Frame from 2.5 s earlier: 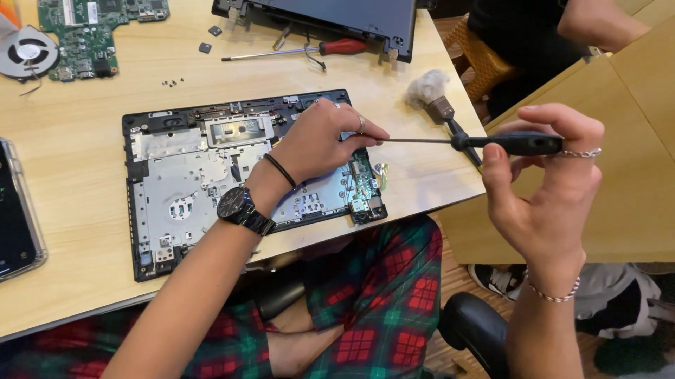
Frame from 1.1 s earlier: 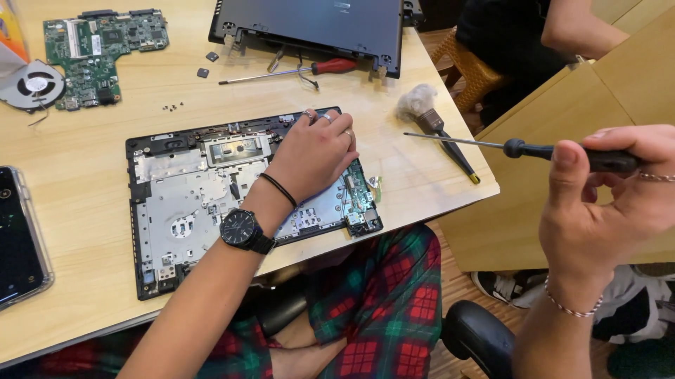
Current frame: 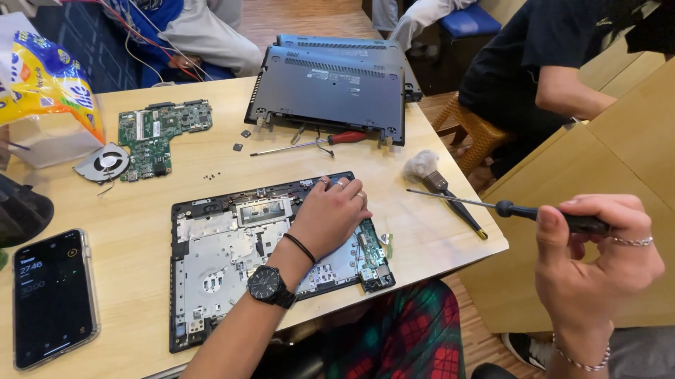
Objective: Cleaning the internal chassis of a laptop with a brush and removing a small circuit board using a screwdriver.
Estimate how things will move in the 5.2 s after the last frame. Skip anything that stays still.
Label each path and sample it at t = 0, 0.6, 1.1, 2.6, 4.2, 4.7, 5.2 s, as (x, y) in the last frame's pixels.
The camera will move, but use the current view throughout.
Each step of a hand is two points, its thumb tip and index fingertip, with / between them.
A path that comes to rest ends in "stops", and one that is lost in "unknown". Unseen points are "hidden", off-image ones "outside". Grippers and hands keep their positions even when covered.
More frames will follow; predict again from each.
black-handled screwdriver: (504, 208) (501, 211) (495, 207) (508, 214) (522, 216) (507, 227) (491, 239)
left hand: (370, 214)/(356, 207) (368, 213)/(357, 207) (361, 210)/(357, 207) (369, 213)/(355, 205) (360, 204)/(348, 205) (292, 164)/(286, 171) (292, 168)/(289, 172)
right hand: (549, 205)/(575, 210) (544, 205)/(572, 211) (539, 202)/(564, 205) (565, 208)/(585, 210) (581, 213)/(587, 218) unknown

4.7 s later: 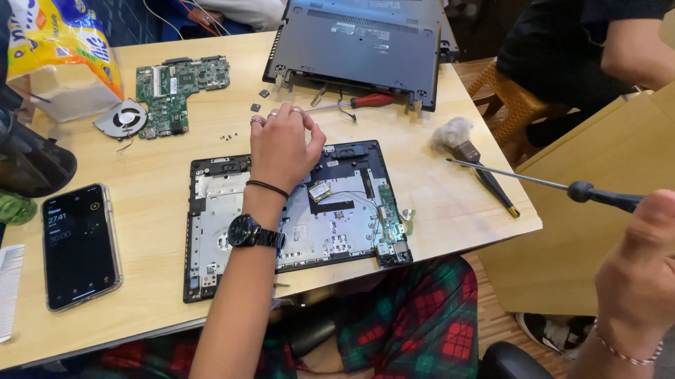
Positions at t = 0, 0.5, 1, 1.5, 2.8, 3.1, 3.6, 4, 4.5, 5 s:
black-handled screwdriver: (549, 204) (529, 215) (509, 227) (501, 226) (444, 177) (439, 179) (440, 197) (440, 191) (450, 182) (441, 139)
left hand: (313, 127)/(307, 135) (313, 132)/(310, 137) (309, 132)/(307, 140) (309, 133)/(308, 140) (417, 195)/(427, 187) (425, 211)/(428, 217) (417, 218)/(408, 222) (420, 223)/(401, 217) (423, 225)/(409, 220) (417, 202)/(417, 211)

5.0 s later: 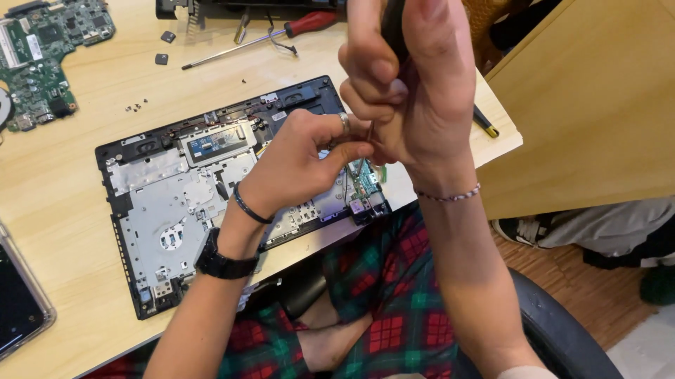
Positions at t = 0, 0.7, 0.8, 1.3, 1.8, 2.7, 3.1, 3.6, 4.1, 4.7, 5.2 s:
black-handled screwdriver: (392, 58) (401, 139) (392, 131) (390, 132) (389, 140) (453, 123) (427, 136) (426, 136) (413, 142) (409, 145) (417, 132)
left hand: (377, 147)/(379, 158) (384, 165)/(387, 171) (376, 162)/(384, 172) (381, 167)/(359, 169) (386, 170)/(388, 171) (361, 181)/(366, 175) (358, 179)/(359, 181) (357, 177)/(355, 178) (354, 174)/(356, 177) (352, 176)/(359, 180) (354, 175)/(360, 174)
right hand: outside/(391, 59) (283, 44)/(342, 69) (290, 70)/(354, 84) (450, 115)/(441, 126) (434, 131)/(408, 90) (506, 117)/(460, 73) (517, 113)/(394, 98) (467, 125)/(405, 93) (514, 116)/(375, 108) (406, 112)/(417, 81) (398, 109)/(372, 22)

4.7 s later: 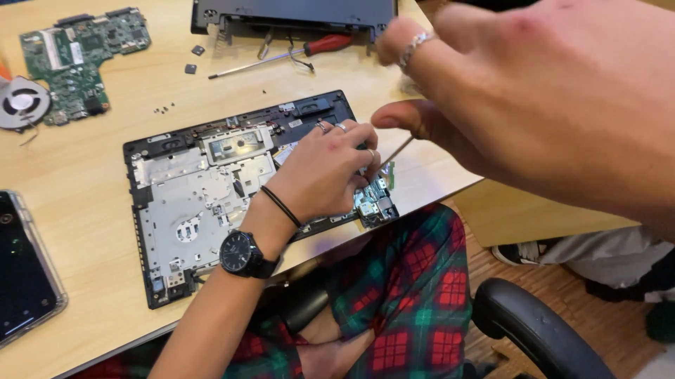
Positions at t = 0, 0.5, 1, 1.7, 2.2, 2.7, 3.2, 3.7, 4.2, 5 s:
black-handled screwdriver: (411, 137) (416, 118) (415, 96) (570, 225) (547, 215) (540, 214) (543, 208) (539, 209) (541, 205) (524, 206)
small green circuit board: (376, 195) (376, 195) (376, 195) (376, 195) (376, 195) (376, 195) (376, 195) (371, 174) (377, 160) (338, 95)
left hand: (356, 181)/(362, 185) (358, 180)/(364, 180) (372, 182)/(368, 176) (263, 92)/(264, 106) (252, 93)/(252, 105) (249, 89)/(254, 98) (370, 181)/(372, 150) (388, 204)/(380, 120) (391, 180)/(389, 131) (309, 87)/(306, 68)
right hand: (409, 106)/(419, 81) (403, 102)/(382, 30) (445, 78)/(393, 39) (588, 242)/(606, 231) (559, 232)/(567, 222) (555, 230)/(565, 220) (555, 227)/(568, 219) (556, 225)/(567, 217) (557, 224)/(568, 218) (550, 226)/(559, 217)

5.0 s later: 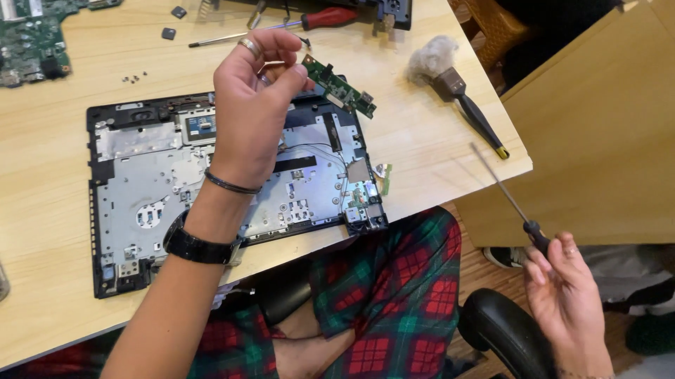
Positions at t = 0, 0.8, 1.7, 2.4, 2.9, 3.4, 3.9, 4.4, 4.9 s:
black-handled screwdriver: (532, 227) (406, 130) (412, 139) stops
small green circuit board: (337, 86) (176, 47) (260, 123) (295, 192) (291, 202) (301, 201) (307, 196) (338, 169) (311, 189)
brush with fluffy white bristles: (449, 84) (449, 84) (480, 170) (321, 281) (385, 191) (433, 155) (414, 174) (369, 222) (324, 280)
left hand: (305, 72)/(303, 50) (121, 5)/outside (261, 32)/(304, 38) (353, 99)/(384, 144) (360, 111)/(389, 152) (371, 115)/(401, 154) (364, 96)/(403, 141) (365, 103)/(406, 154) (355, 96)/(389, 138)
right hand: (555, 249)/(567, 241) (412, 168)/(413, 144) (512, 226)/(526, 191) (396, 319)/(365, 287) (422, 256)/(415, 225) (458, 224)/(457, 193) (451, 236)/(448, 209) (433, 267)/(411, 242) (395, 310)/(376, 289)

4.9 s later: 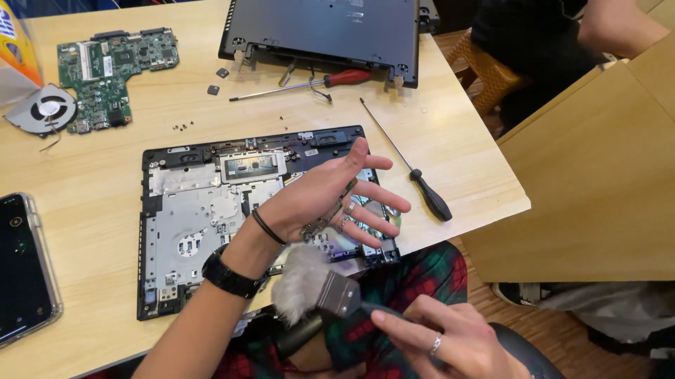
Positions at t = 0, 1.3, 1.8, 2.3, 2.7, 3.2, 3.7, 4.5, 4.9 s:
small green circuit board: (329, 213) (347, 200) (340, 200) (398, 209) (442, 209) (448, 220) (440, 234) (388, 141) (390, 162)
brush with fluffy white bristles: (339, 295) (361, 278) (494, 202) (497, 184) (552, 172) (541, 149) (537, 159) (446, 187) (445, 193)
left hand: (366, 138)/(393, 170) (366, 144)/(403, 181) (339, 120)/(378, 157) (397, 184)/(418, 170) (422, 196)/(449, 200) (427, 248)/(475, 178) (427, 267)/(461, 179) (365, 139)/(399, 128) (385, 164)/(412, 141)
right hand: (403, 324)/(385, 303) (423, 318)/(416, 280) (458, 262)/(442, 283) (418, 254)/(430, 238) (469, 223)/(474, 225) (465, 218)/(500, 232) (462, 221)/(493, 237) (476, 242)/(475, 227) (494, 238)/(487, 216)

